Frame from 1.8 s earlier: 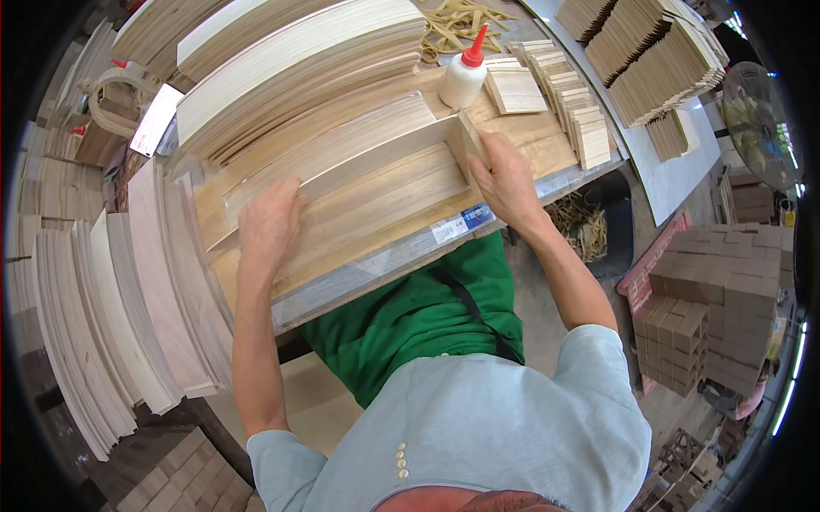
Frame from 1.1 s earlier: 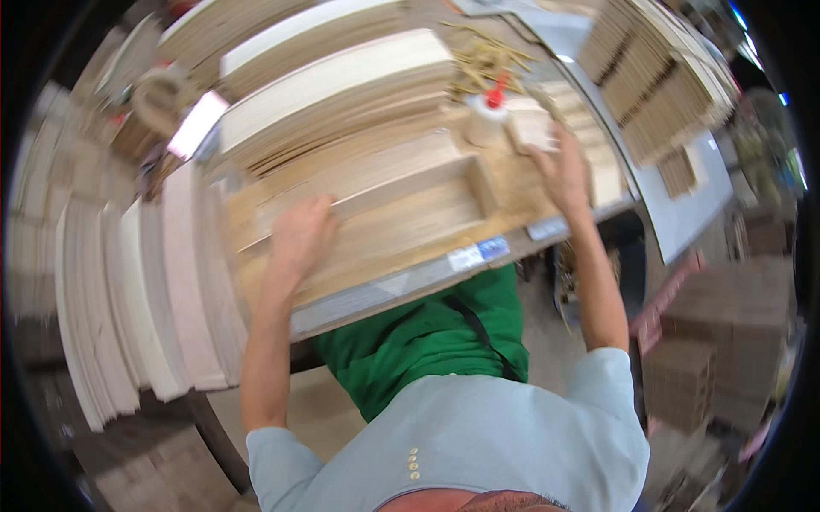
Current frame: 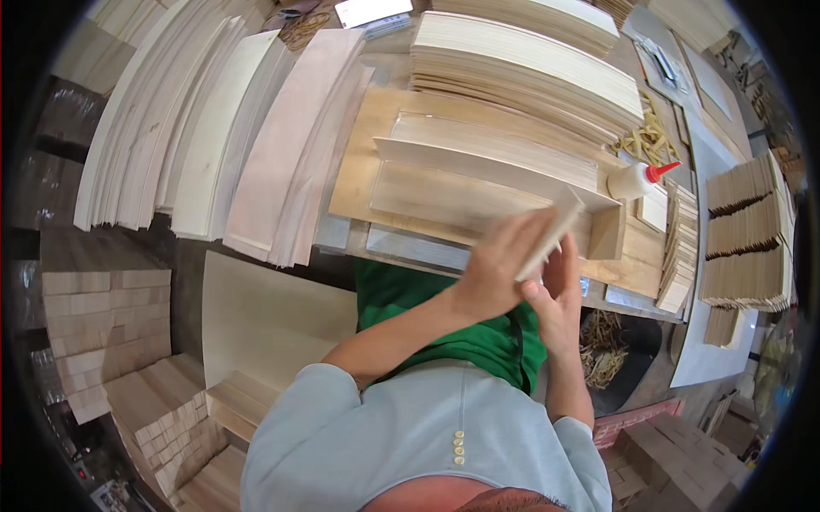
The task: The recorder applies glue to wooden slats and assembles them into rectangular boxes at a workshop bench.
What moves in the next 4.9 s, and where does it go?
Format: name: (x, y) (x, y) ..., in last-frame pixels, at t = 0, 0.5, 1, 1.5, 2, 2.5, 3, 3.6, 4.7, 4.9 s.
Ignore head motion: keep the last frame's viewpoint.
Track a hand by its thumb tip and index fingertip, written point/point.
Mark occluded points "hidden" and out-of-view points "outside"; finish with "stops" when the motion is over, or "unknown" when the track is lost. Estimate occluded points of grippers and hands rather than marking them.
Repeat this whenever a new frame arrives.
small wooden end panel: (551, 234) (351, 167) (360, 174) (364, 178) (364, 178) (364, 178) hidden hidden hidden hidden
long wooden slat: (497, 142) (497, 142) (497, 142) (497, 142) (494, 146) (505, 118) (439, 113) (517, 205) (504, 193) (499, 197)
left hand: (535, 258)/(540, 211) (355, 188)/(349, 173) (367, 195)/(361, 178) (368, 154)/(364, 113) (447, 151)/(456, 113) (445, 98)/(452, 76) (469, 184)/(476, 135) (370, 233)/(429, 144) (401, 223)/(439, 146) (416, 229)/(454, 154)
right hand: (530, 284)/(566, 225) (618, 240)/(627, 219) (615, 242)/(621, 220) (636, 251)/(639, 236) (632, 262)/(633, 249) (644, 282)/(645, 268) (501, 320)/(488, 210) (595, 268)/(608, 191) (602, 259)/(614, 191) (604, 272)/(615, 205)

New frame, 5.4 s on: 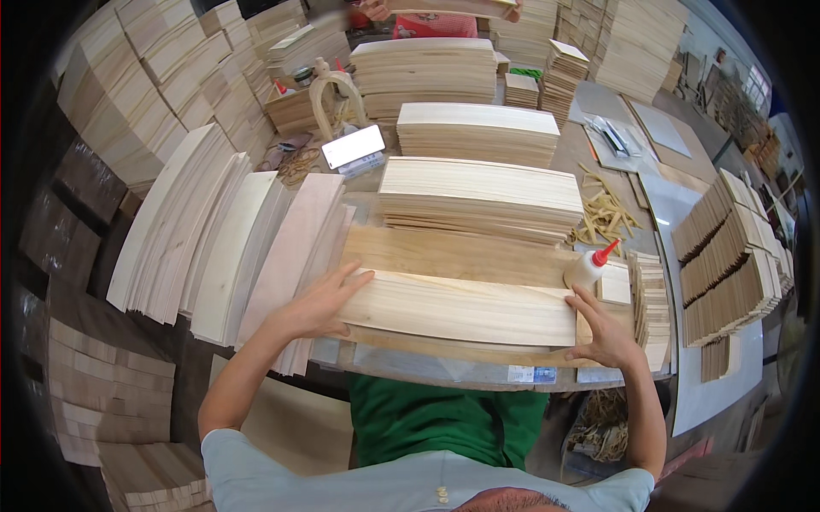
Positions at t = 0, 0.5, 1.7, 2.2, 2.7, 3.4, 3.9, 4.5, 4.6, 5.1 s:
long wooden box: (459, 311) (459, 313) (457, 314) (456, 312) (464, 335) (466, 333) (476, 305) (481, 305) (485, 305) (468, 302)
long wooden slat: (459, 308) (457, 310) (459, 313) (457, 312) (464, 336) (466, 333) hidden hidden hidden hidden
left hand: (345, 338)/(371, 274) (340, 334)/(368, 274) (338, 290)/(354, 292) (338, 290)/(354, 289) (346, 315)/(362, 311) (350, 315)/(365, 310) (359, 321)/(361, 255) (367, 323)/(361, 254) (355, 300)/(352, 255) (325, 316)/(319, 291)
right hand: (569, 360)/(571, 299) (572, 359)/(574, 294) (575, 315)/(561, 315) (577, 313)/(557, 317) (584, 339)/(565, 340) (586, 335)/(568, 335) (585, 342)/(587, 282) (576, 352)/(585, 288) (598, 331)/(607, 280) (596, 236)/(601, 234)

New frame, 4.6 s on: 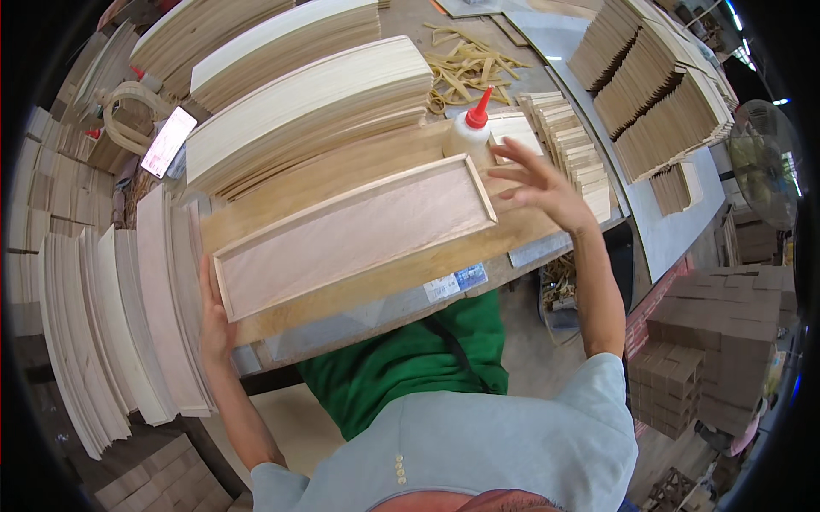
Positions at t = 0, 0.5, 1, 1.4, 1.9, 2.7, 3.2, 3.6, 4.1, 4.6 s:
long wooden box: (356, 236) (332, 245) (332, 245) (332, 245) (332, 245) (332, 245) (332, 245) (332, 245) (345, 232) (356, 225)
tan rubber band: hidden (479, 87) hidden hidden hidden (348, 316) (336, 341) (333, 254) (327, 211) (365, 260)
left hand: (224, 310)/(209, 256) (216, 339)/(204, 311) (316, 367)/(310, 345) (346, 371)/(335, 350) (319, 267)/(301, 242) (353, 345)/(345, 335) (302, 350)/(300, 341) (220, 312)/(204, 281) (225, 268)/(227, 244) (222, 249)/(232, 241)
right hand: (513, 208)/(501, 140) (474, 92)/(479, 88) (561, 50)/(553, 41) outside (329, 128)/(318, 126) (353, 318)/(364, 315) (374, 352)/(350, 326) (500, 178)/(492, 155) (489, 154)/(475, 141) (489, 150)/(477, 147)

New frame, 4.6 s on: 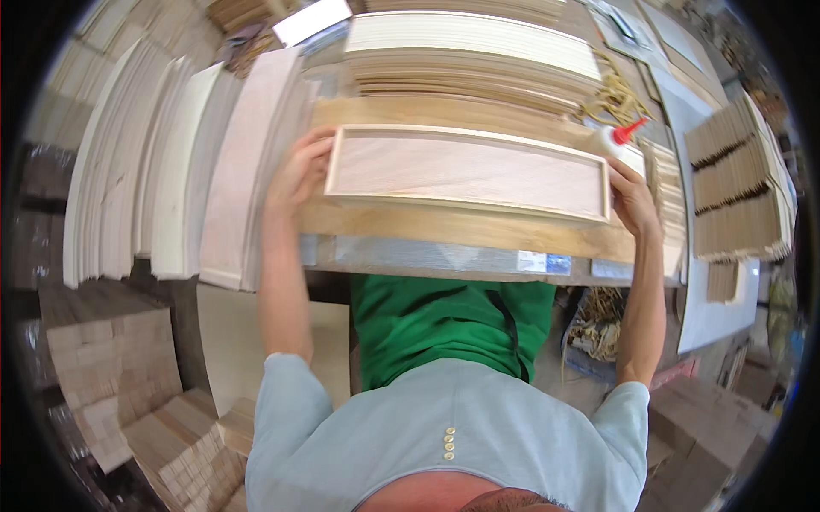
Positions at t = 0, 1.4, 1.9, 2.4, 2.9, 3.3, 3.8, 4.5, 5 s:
long wooden box: (470, 172) (469, 188) (457, 182) stops
tan rubber band: hidden (611, 106) (617, 77) (567, 148) (452, 196) (460, 157) (461, 216) hidden hidden
left hand: (329, 133)/(341, 133) (335, 241)/(310, 159) (308, 284)/(273, 236) (541, 176)/(537, 100) (303, 212)/(300, 175) (327, 161)/(332, 139) (317, 136)/(324, 144) (330, 136)/(326, 128) (353, 225)/(363, 136)
right hand: (608, 163)/(597, 157) (612, 114)/(609, 104) (621, 67)/(625, 69) (577, 131)/(569, 129) (618, 192)/(614, 173) (604, 167)/(592, 151) (599, 157)/(587, 154) (595, 161)/(589, 154) (576, 232)/(575, 153)

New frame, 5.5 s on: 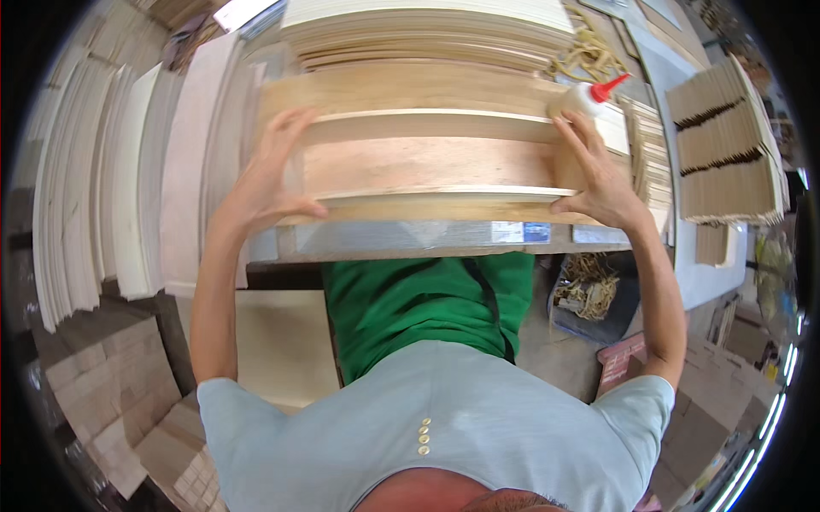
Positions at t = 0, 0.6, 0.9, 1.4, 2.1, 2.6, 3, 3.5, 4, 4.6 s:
long wooden box: (432, 159) (430, 160) (424, 154) (424, 159) (420, 159) (424, 154) (414, 187) (437, 158) (280, 301) (275, 463)
left hand: (320, 207)/(303, 112) (262, 197)/(262, 170) (265, 188)/(272, 159) (273, 197)/(277, 164) (304, 200)/(269, 130) (298, 181)/(273, 129) (284, 219)/(254, 175) (306, 177)/(282, 155) (344, 404)/(298, 384) (287, 485)/(275, 479)
right hand: (555, 196)/(561, 117) (581, 169)/(578, 148) (592, 164)/(583, 146) (596, 170)/(588, 151) (560, 198)/(566, 120) (549, 157)/(556, 104) (531, 228)/(536, 147) (550, 133)/(539, 105) (384, 275)/(338, 255) (313, 363)/(302, 354)

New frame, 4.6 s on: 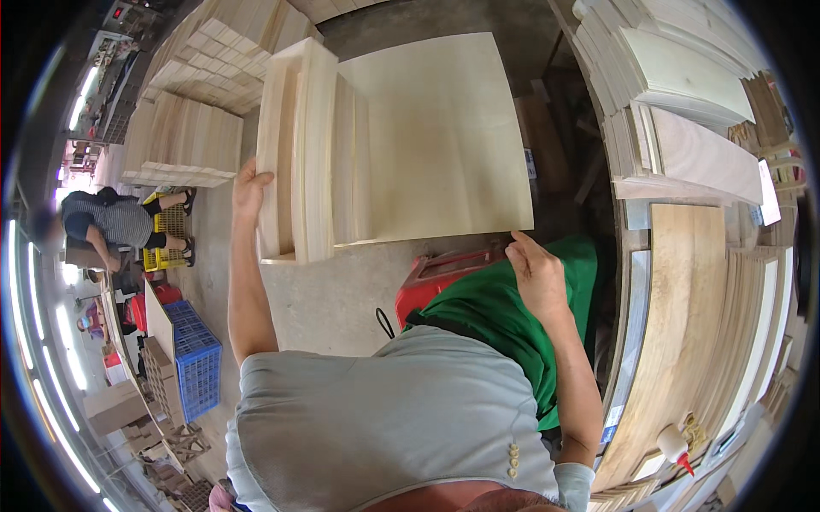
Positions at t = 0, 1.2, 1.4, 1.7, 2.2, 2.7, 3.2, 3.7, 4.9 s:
long wooden slat: hidden (753, 355) (741, 359) (752, 342) (683, 339) (642, 353) (647, 353) (639, 338) (674, 316)
long wooden slat: hidden hidden hidden (748, 332) (676, 330) (676, 337) stops
white glue bottle with red nozzle: (673, 445) (673, 445) (673, 445) (673, 445) (673, 445) (673, 445) (673, 445) (671, 442) (686, 394)
left hand: (271, 174)/(276, 157) (752, 279)/(763, 248) (758, 282)/(763, 249) (758, 250)/(757, 234) (680, 248)/(690, 234) (629, 263)/(654, 235) (631, 263)/(675, 243) (637, 268)/(679, 246) (666, 384)/(681, 366)
right hand: (510, 251)/(515, 235) (729, 429)/(727, 433) (712, 433)/(708, 433) (722, 410)/(718, 413) (653, 401)/(657, 413) (600, 427)/(619, 434) (613, 417)/(643, 425) (664, 434)/(664, 455) (668, 401)/(673, 389)

